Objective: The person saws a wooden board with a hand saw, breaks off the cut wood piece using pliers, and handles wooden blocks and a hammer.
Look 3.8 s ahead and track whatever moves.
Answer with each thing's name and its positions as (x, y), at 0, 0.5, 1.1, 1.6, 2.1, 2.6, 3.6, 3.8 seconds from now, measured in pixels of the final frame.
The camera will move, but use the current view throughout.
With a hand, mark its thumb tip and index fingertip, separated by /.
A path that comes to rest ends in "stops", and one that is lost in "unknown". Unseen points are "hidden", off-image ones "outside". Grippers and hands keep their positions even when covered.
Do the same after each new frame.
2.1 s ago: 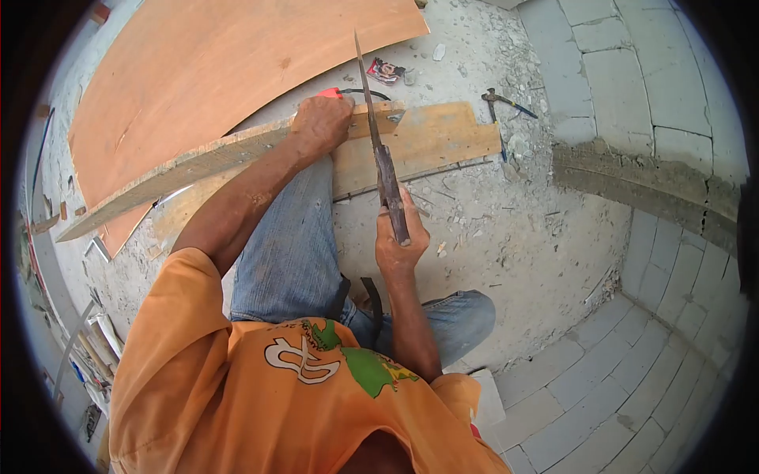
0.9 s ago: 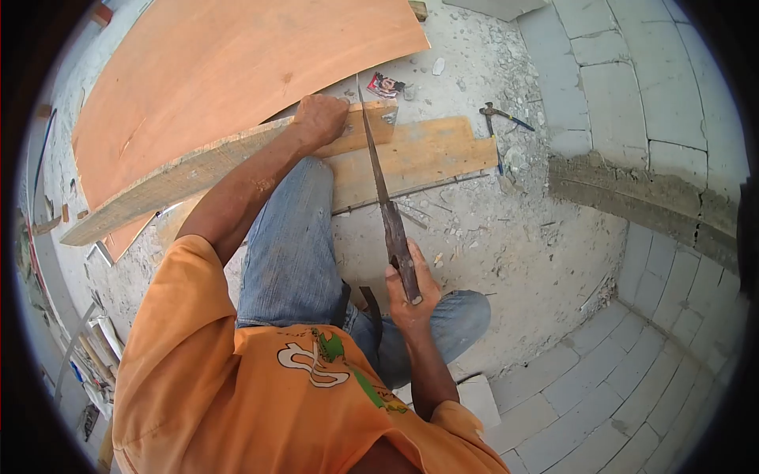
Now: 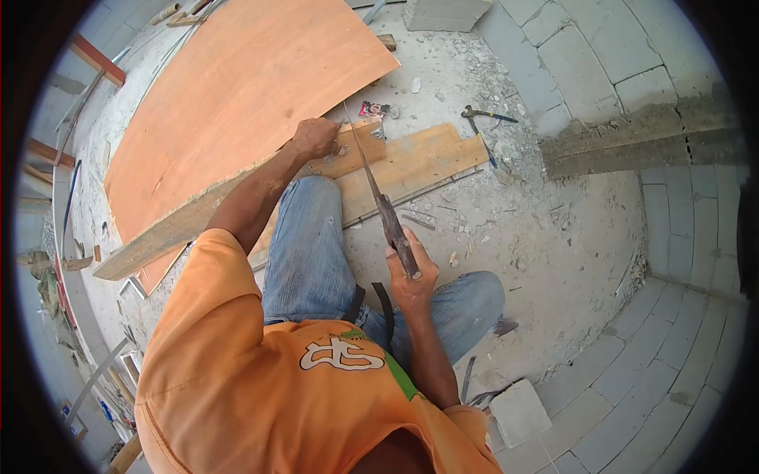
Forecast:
hand saw with dark handle: (378, 197) (376, 242) (439, 300) (371, 184) (369, 197) (381, 245) (363, 170) (361, 166)
long cement-stained wooden board: (219, 199) (226, 213) (227, 208) (228, 209) (229, 207) (236, 205) (229, 209) (229, 210)
left hand: (335, 151)/(329, 137) (350, 183)/(342, 165) (344, 165)/(339, 156) (341, 170)/(341, 163) (342, 168)/(341, 160) (348, 169)/(342, 155) (348, 174)/(340, 161) (349, 174)/(342, 163)
right hand: (392, 251)/(405, 229) (379, 301)/(396, 281) (430, 400)/(454, 369) (383, 240)/(399, 216) (381, 253)/(393, 229) (391, 310)/(404, 289) (376, 219)/(388, 195) (373, 214)/(385, 190)

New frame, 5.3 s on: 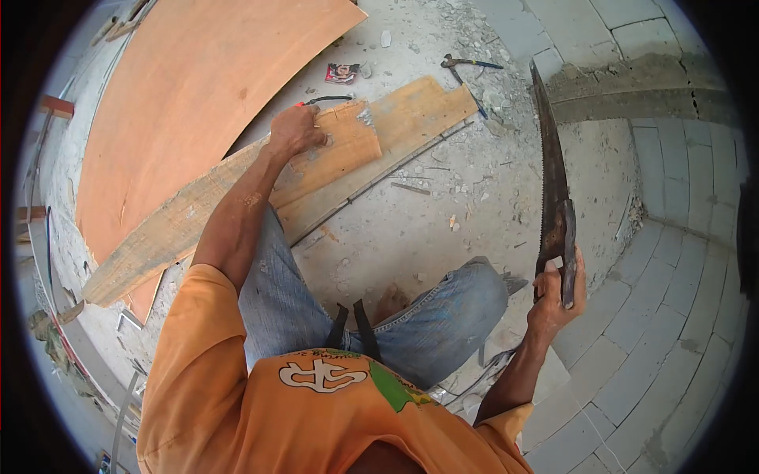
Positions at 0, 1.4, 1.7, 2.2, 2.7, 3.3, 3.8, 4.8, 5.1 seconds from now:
hand saw with dark handle: (555, 196) (344, 134) (348, 122) (422, 159) (431, 184) (412, 182) (413, 201) (418, 238) (415, 246)
long cement-stained wooden board: (219, 196) (203, 214) (207, 204) (224, 206) (261, 237) (267, 244) (246, 243) (277, 248) (294, 248)
left hand: (324, 141)/(314, 122) (320, 145)/(310, 128) (319, 138)/(308, 120) (332, 156)/(319, 135) (379, 203)/(369, 180) (389, 222)/(379, 200) (391, 237)/(384, 217) (390, 244)/(387, 228) (392, 246)/(388, 225)
right hand: (552, 262)/(572, 244) (371, 192)/(381, 165) (370, 182)/(379, 158) (441, 232)/(463, 202) (444, 240)/(454, 218) (419, 225)/(428, 207) (413, 247)/(426, 231) (412, 289)/(425, 275) (410, 289)/(425, 277)

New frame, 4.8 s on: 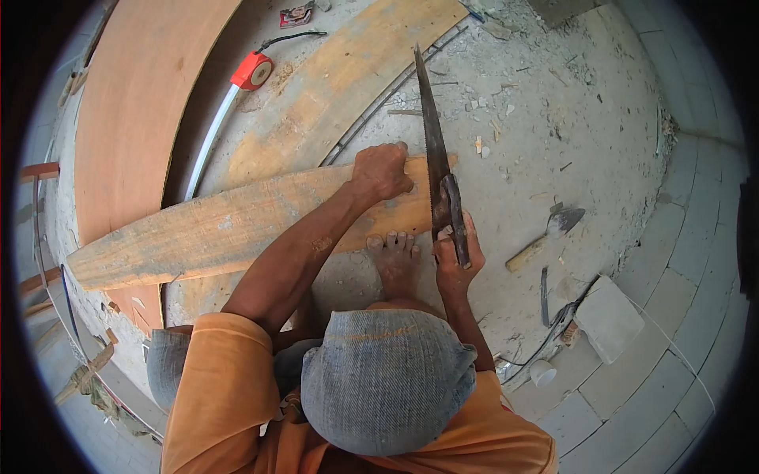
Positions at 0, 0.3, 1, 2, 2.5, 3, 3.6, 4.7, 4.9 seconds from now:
hand saw with dark handle: (438, 164) (436, 175) (439, 211) (448, 243) (481, 267) (449, 144) (434, 103) (449, 198) (454, 217)
long cement-stained wooden board: (255, 222) (274, 217) (290, 208) (324, 221) (288, 212) (285, 210) (258, 210) (269, 212) (273, 218)
left hand: (403, 183)/(394, 163) (407, 186)/(395, 160) (408, 189)/(397, 161) (413, 187)/(401, 161) (411, 183)/(399, 154) (410, 188)/(403, 159) (398, 158)/(387, 131) (405, 168)/(397, 144) (416, 190)/(410, 167)
right hand: (446, 237)/(460, 213) (444, 238)/(460, 216) (448, 281)/(460, 261) (448, 312)/(470, 290) (483, 347)/(495, 328) (462, 224)/(480, 200) (451, 185)/(467, 159) (468, 271)/(481, 242) (472, 293)/(485, 267)

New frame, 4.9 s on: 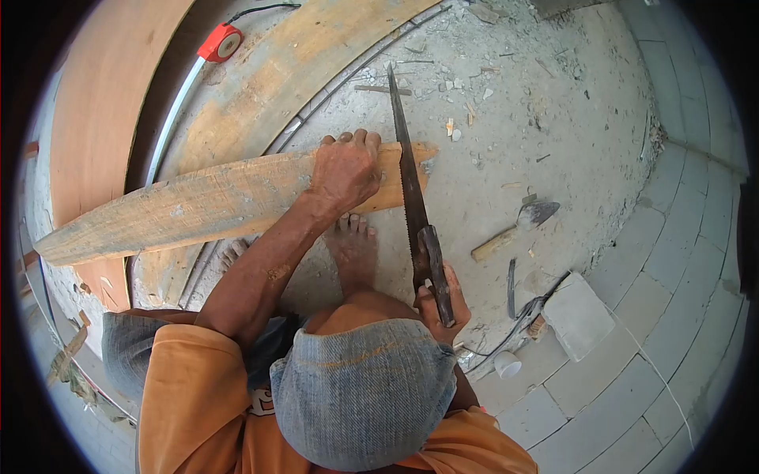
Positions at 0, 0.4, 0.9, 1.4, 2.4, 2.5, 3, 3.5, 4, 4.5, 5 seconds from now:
hand saw with dark handle: (414, 204) (441, 279) (430, 126) (409, 120) (397, 122) (402, 146) (476, 307) (489, 184) (468, 184) (447, 162) (447, 162)
left hand: (375, 173)/(369, 148) (375, 168)/(371, 142) (372, 175)/(367, 151) (372, 177)/(370, 151) (371, 168)/(368, 144) (374, 176)/(372, 152) (370, 167)/(367, 143) (357, 149)/(351, 120) (364, 150)/(351, 118) (358, 141)/(350, 119) (346, 119)/(341, 105)
right hand: (429, 286)/(444, 260) (457, 375)/(476, 352) (438, 215)/(464, 181) (423, 198)/(444, 167) (413, 188)/(432, 160) (411, 212)/(429, 185) (481, 405)/(497, 372) (477, 246)/(502, 229) (438, 256)/(447, 223) (478, 36)/(484, 25) (235, 30)/(217, 7)

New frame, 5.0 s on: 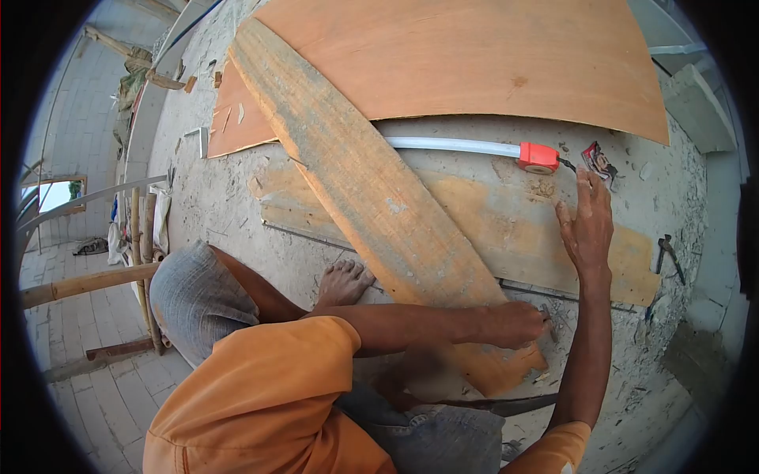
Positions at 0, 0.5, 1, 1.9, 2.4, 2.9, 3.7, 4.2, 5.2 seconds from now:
long cement-stained wooden board: (374, 196) (381, 192) (392, 223) (392, 223) (392, 223) (392, 223) (392, 223) (392, 223) (395, 235)
red tape measure: (537, 158) (569, 163) (610, 386) (505, 423) (526, 401) (525, 393) (545, 367) (608, 322) (605, 331)
left hand: (526, 339)/(534, 328) (507, 286)/(512, 278) (533, 303)/(540, 295) (514, 441)/(510, 411) (533, 418)/(535, 386) (527, 405)/(529, 382) (544, 397)/(560, 356) (571, 284)/(562, 240) (513, 347)/(536, 302)
right hand: (570, 202)/(588, 171) (552, 173)/(552, 147) (614, 376)/(622, 361) (528, 434)/(530, 412) (560, 429)/(565, 413) (576, 443)/(582, 435) (566, 387)/(575, 370) (623, 329)/(621, 326) (577, 399)/(581, 398)

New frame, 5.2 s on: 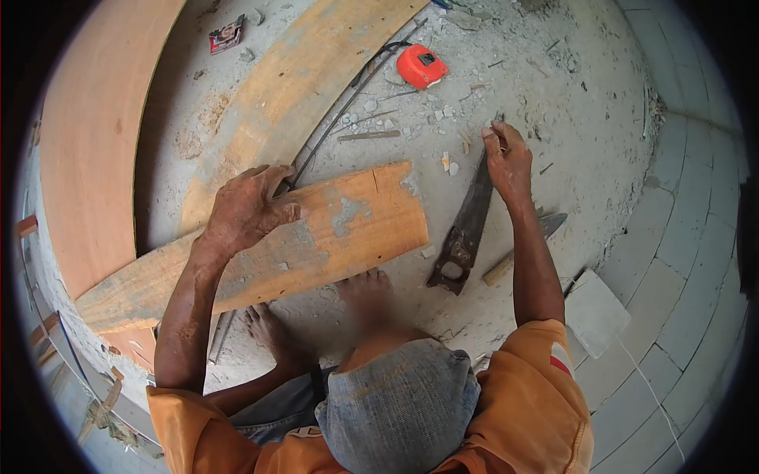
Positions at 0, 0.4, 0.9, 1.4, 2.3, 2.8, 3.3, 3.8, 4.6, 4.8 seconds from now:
long cement-stained wooden board: (255, 255) (260, 256) (266, 247) (242, 256) (184, 204) (216, 206) (252, 246) (257, 231) (249, 240) (247, 229)
small wood offcut: hidden hidden hidden hidden hidden hidden hidden hidden (346, 289) (339, 273)
left hand: (309, 221)/(284, 169) (313, 232)/(305, 182) (312, 228)/(298, 194) (321, 225)/(294, 191) (248, 152)/(206, 131) (256, 177)/(218, 163) (304, 276)/(298, 269) (327, 287)/(317, 280) (308, 228)/(350, 230) (306, 213)/(344, 215)
right hand: (488, 132)/(494, 124) (506, 159)/(512, 151) (525, 249)/(536, 256) (507, 254)/(516, 254) outside outside (443, 167)/(391, 178) (407, 154)/(384, 157) outside outside

